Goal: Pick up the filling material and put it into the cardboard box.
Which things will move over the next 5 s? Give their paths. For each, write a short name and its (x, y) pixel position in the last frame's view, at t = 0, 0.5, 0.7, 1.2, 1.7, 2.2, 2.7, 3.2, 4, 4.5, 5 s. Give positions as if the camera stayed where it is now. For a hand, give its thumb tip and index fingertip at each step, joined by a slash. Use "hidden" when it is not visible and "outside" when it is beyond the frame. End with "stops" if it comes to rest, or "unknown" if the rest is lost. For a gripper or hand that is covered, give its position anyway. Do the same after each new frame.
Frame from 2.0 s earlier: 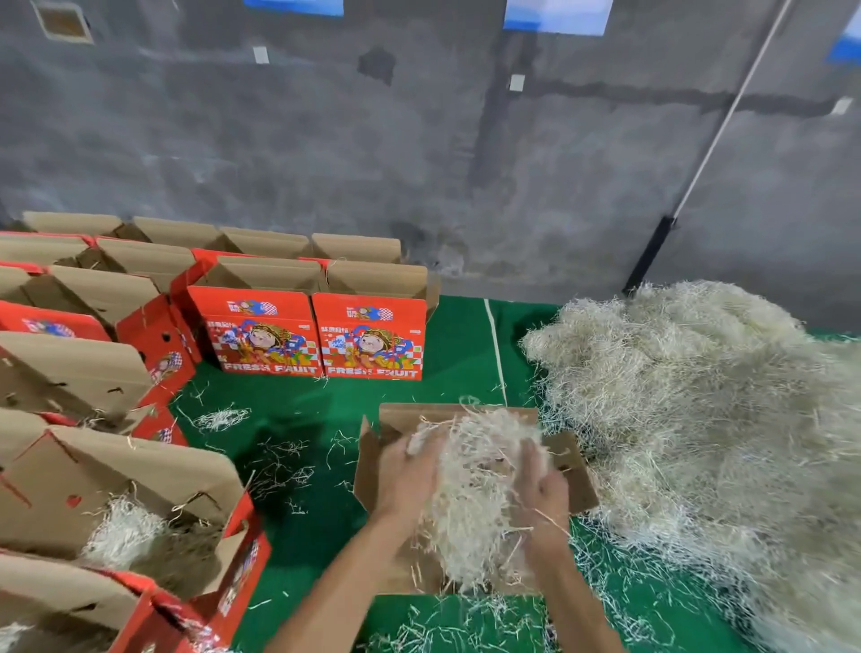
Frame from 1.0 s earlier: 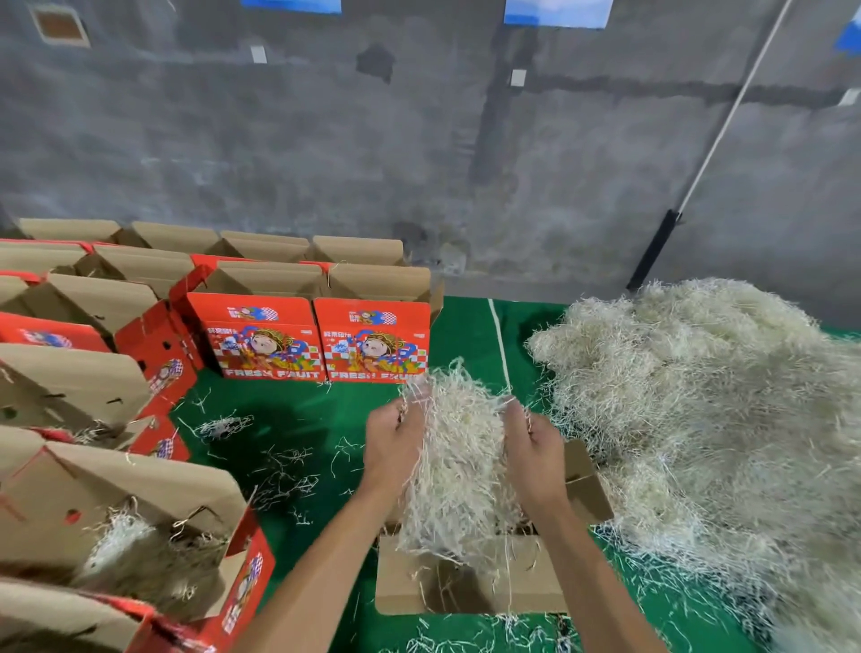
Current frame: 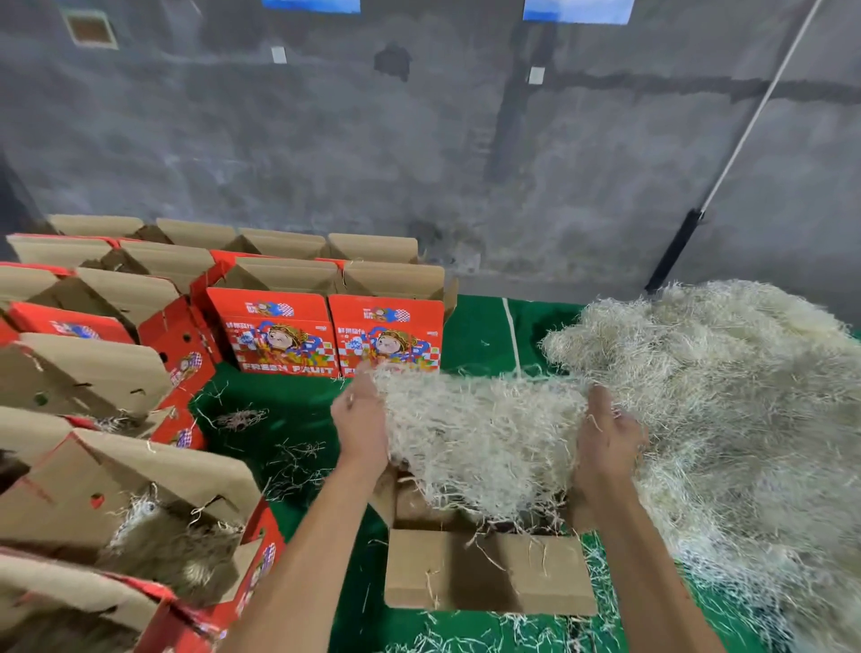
bunch of shredded paper filling: (482, 442) (450, 422) (448, 417) (505, 446) (489, 468) (468, 495) (473, 485) (472, 503) (477, 503) (468, 512) (462, 506)
left hand: (368, 363)/(381, 397) (400, 370)/(430, 375) (394, 404)/(415, 404) (443, 418)/(427, 412) (407, 425)/(405, 420) (412, 456)/(412, 448) (429, 489)/(442, 487) (427, 526)/(428, 519) (441, 532)/(438, 536) (417, 528)/(417, 523) (419, 529)/(418, 524)
right hand: (600, 383)/(587, 430) (466, 465)/(452, 477) (474, 434)/(427, 444) (595, 424)/(565, 437) (581, 419)/(584, 439) (519, 461)/(526, 460) (512, 499)/(503, 496) (504, 534)/(510, 536) (485, 553)/(491, 557) (517, 560)/(508, 529) (466, 541)/(475, 547)

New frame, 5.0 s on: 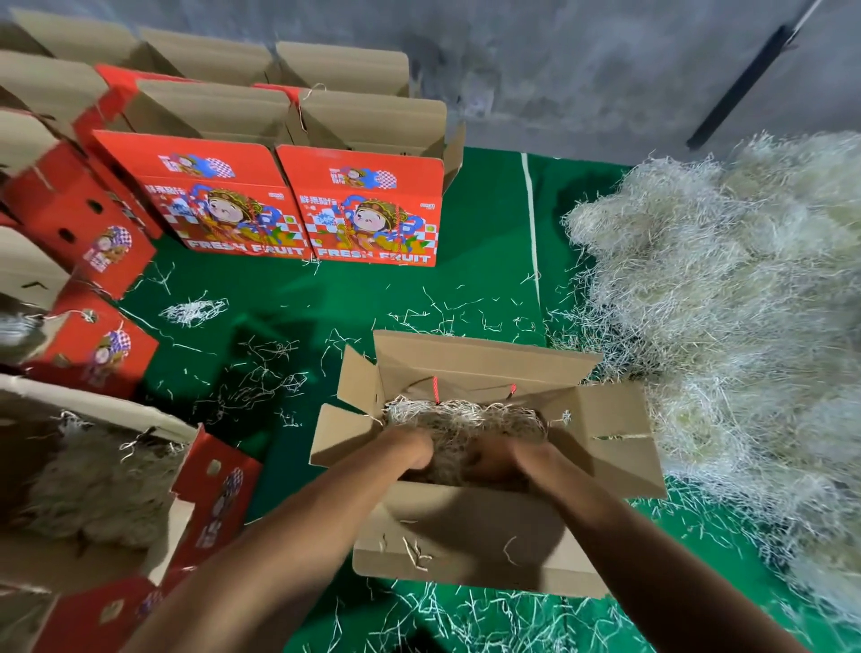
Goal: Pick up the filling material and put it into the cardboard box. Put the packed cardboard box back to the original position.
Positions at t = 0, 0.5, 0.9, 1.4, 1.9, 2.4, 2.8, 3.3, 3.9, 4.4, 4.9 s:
red cardboard fruit box: (478, 455) (478, 455) (478, 455) (478, 455) (478, 456) (480, 453) (443, 429) (313, 370) (156, 335) (91, 315) (23, 308)
bunch of shredded paper filling: (457, 436) (459, 436) (471, 438) (468, 442) outside stops
left hand: (408, 447)/(406, 436) (414, 434)/(415, 424) (429, 445)/(424, 438) (424, 457)/(412, 444) (519, 426)/(504, 401) (537, 638)/(555, 492) (447, 475)/(484, 469) (264, 411)/(298, 409) (117, 374)/(163, 361) (103, 346)/(135, 329) (49, 302)/(55, 302)
right hand: (461, 465)/(470, 465) (475, 446)/(477, 415) (503, 432)/(503, 428) (494, 477)/(503, 480) (559, 376)/(559, 372) (624, 446)/(620, 425) (568, 409)/(563, 415) (390, 356)/(394, 379) (220, 354)/(229, 360) (134, 343)/(145, 345) (63, 336)/(82, 333)

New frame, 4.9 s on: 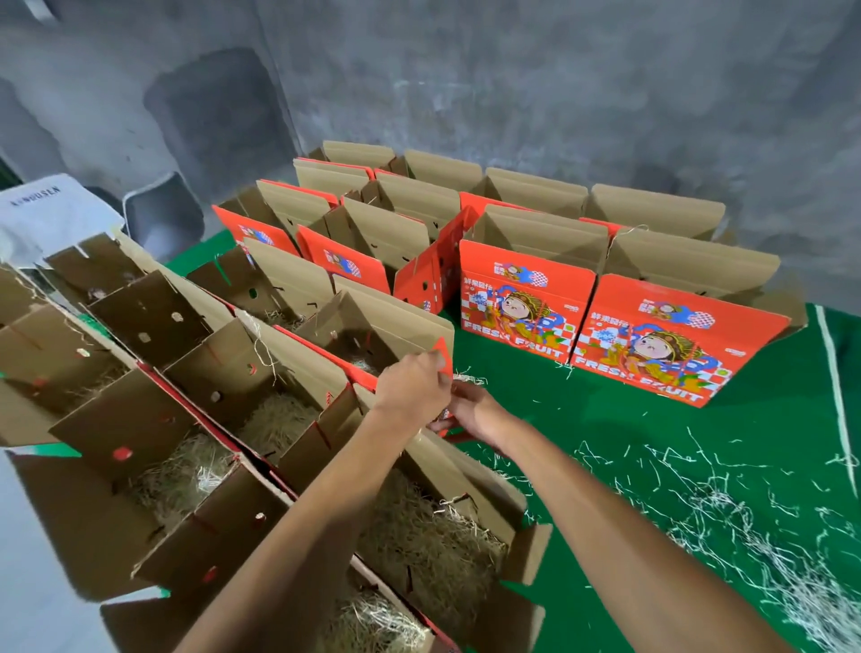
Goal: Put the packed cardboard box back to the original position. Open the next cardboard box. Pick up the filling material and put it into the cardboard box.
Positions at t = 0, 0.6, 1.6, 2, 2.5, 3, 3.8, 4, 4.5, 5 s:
red cardboard fruit box: (370, 256) (367, 261) (462, 343) (626, 463) (783, 604) (786, 622) (791, 626) (807, 643) (842, 652) (842, 652)
left hand: (443, 370)/(439, 369) (418, 263)/(414, 250) (541, 332)/(540, 326) outside outside outside outside outside outside outside
right hand: (431, 395)/(431, 392) (448, 296)/(442, 297) (564, 314)/(553, 329) (848, 507)/(828, 514) outside outside outside outside outside outside

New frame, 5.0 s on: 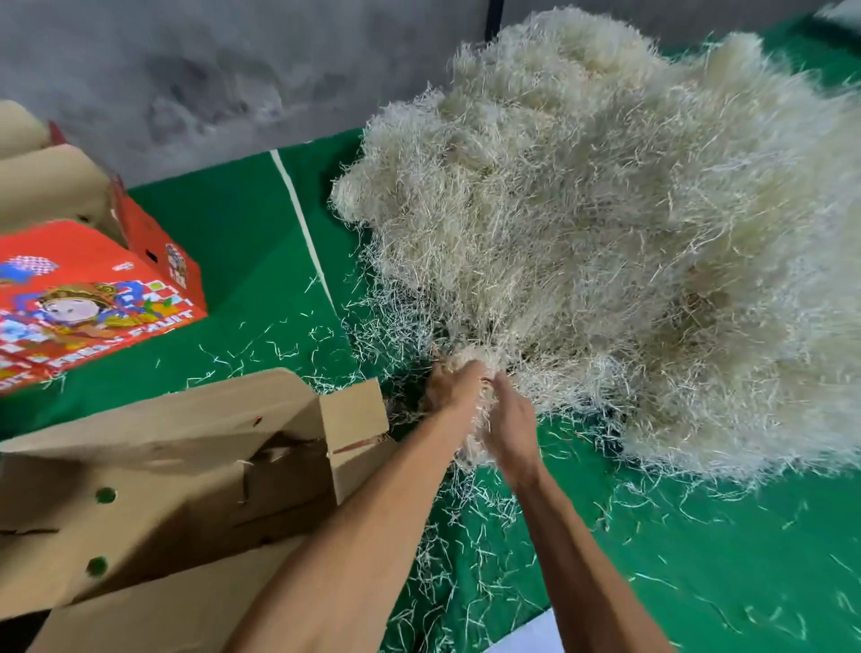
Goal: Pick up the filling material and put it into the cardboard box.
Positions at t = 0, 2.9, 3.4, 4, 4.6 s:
bunch of shredded paper filling: (476, 397) hidden (206, 479) outside outside
right hand: (501, 375)/(477, 390) (383, 392)/(413, 410) (184, 430)/(219, 366) (20, 484)/(108, 521) outside/(25, 508)

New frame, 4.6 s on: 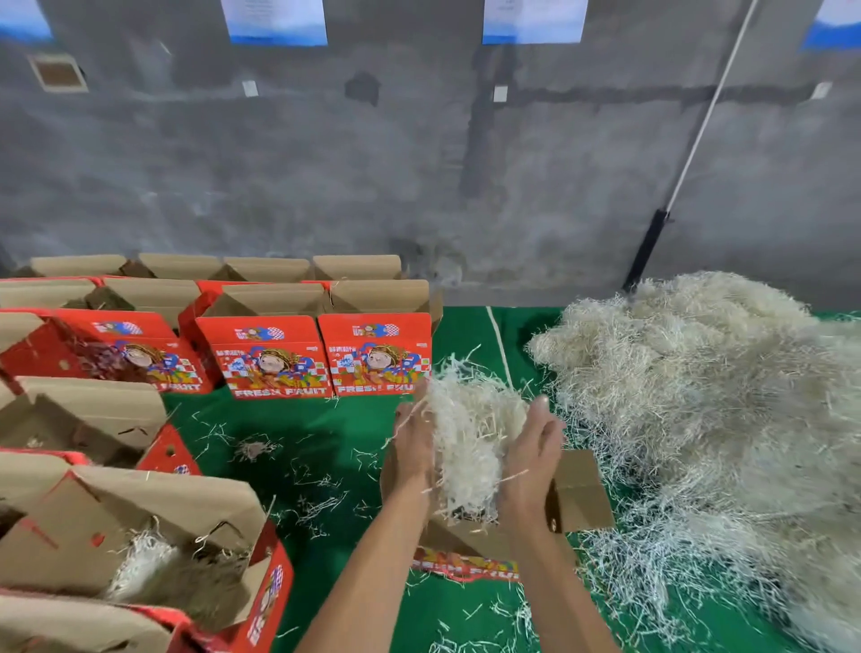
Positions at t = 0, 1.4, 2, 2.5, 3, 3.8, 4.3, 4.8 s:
bunch of shredded paper filling: (471, 438) (473, 431) (459, 435) (468, 453) (490, 440) (481, 454) (476, 474) (464, 456)
left hand: (431, 391)/(443, 402) (429, 388)/(439, 419) (379, 401)/(392, 419) (381, 387)/(386, 411) (483, 417)/(480, 420) (410, 392)/(414, 397) (465, 414)/(468, 420) (407, 400)/(415, 416)
right hand: (524, 398)/(511, 410) (503, 388)/(504, 425) (534, 395)/(532, 431) (561, 403)/(542, 440) (520, 396)/(502, 438) (582, 392)/(558, 420) (490, 403)/(495, 427) (543, 396)/(529, 429)

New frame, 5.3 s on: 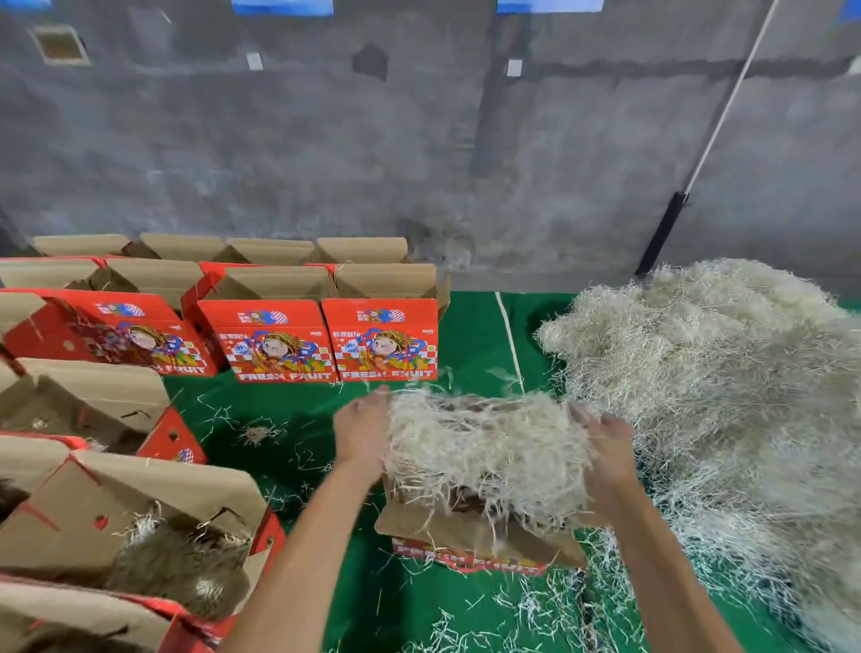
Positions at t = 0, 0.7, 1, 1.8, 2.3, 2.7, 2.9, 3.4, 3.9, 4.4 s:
bunch of shredded paper filling: (487, 455) (487, 459) (485, 445) (485, 480) (480, 490) (478, 509) (474, 506) (477, 501) (472, 495) (473, 493)
left hand: (388, 391)/(392, 403) (470, 407)/(483, 430) (386, 381)/(387, 414) (447, 434)/(452, 428) (450, 491)/(458, 494) (429, 510)/(439, 494) (426, 514)/(434, 480) (435, 517)/(437, 501) (446, 521)/(440, 522) (451, 532)/(442, 524)
right hand: (556, 398)/(554, 421) (474, 392)/(481, 419) (588, 380)/(586, 428) (539, 434)/(545, 443) (499, 484)/(494, 487) (507, 514)/(509, 509) (501, 518)/(505, 490) (498, 538)/(505, 529) (480, 531)/(480, 534) (503, 524)/(503, 525)

